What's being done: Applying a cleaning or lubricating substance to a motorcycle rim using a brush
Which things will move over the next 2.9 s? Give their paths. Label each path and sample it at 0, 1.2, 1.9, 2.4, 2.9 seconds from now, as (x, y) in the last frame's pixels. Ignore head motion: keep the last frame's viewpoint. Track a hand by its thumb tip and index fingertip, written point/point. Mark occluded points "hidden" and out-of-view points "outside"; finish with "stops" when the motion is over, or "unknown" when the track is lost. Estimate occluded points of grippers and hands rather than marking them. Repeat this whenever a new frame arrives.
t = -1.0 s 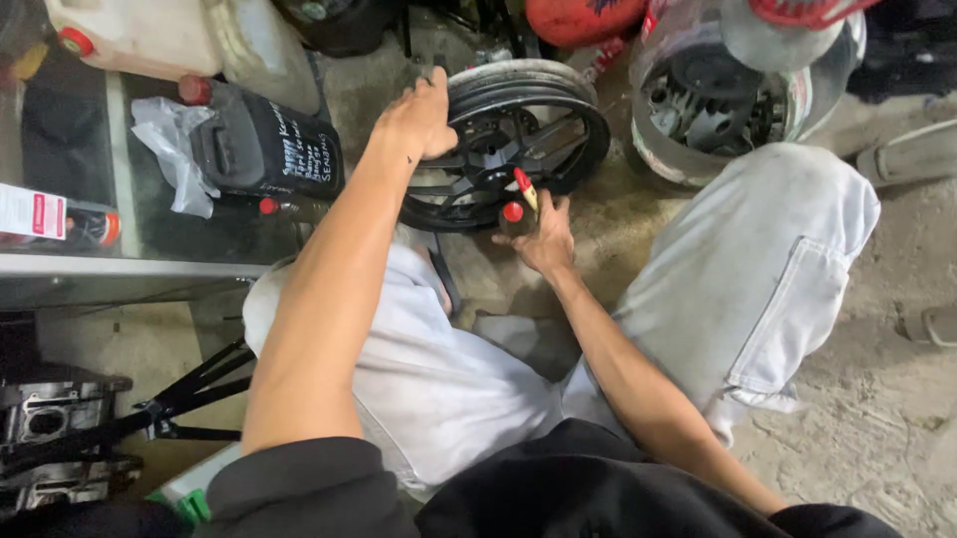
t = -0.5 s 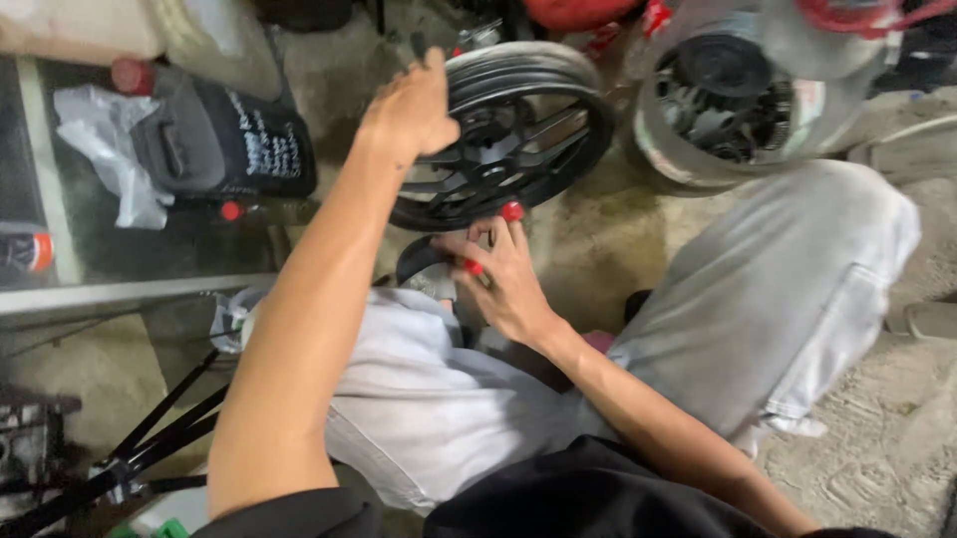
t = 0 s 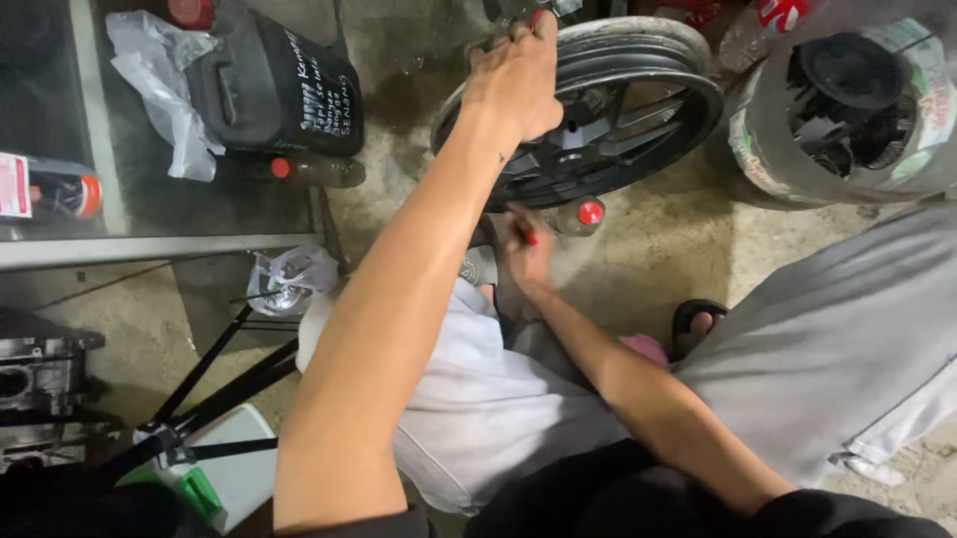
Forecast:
black motorcycle rim: (580, 120) (550, 114) (433, 159) (331, 188) (341, 177)
brush with red-tipped wooden handle: (526, 233) (559, 212) (461, 36) (277, 79) (263, 81)
left hand: (530, 101)/(543, 47) (488, 112)/(474, 31) (373, 142)/(361, 85) (279, 213)/(253, 184) (281, 196)/(254, 183)
right hand: (511, 216)/(506, 205) (532, 191)/(510, 195) (498, 90)/(462, 49) (345, 99)/(314, 84) (314, 81)/(272, 74)

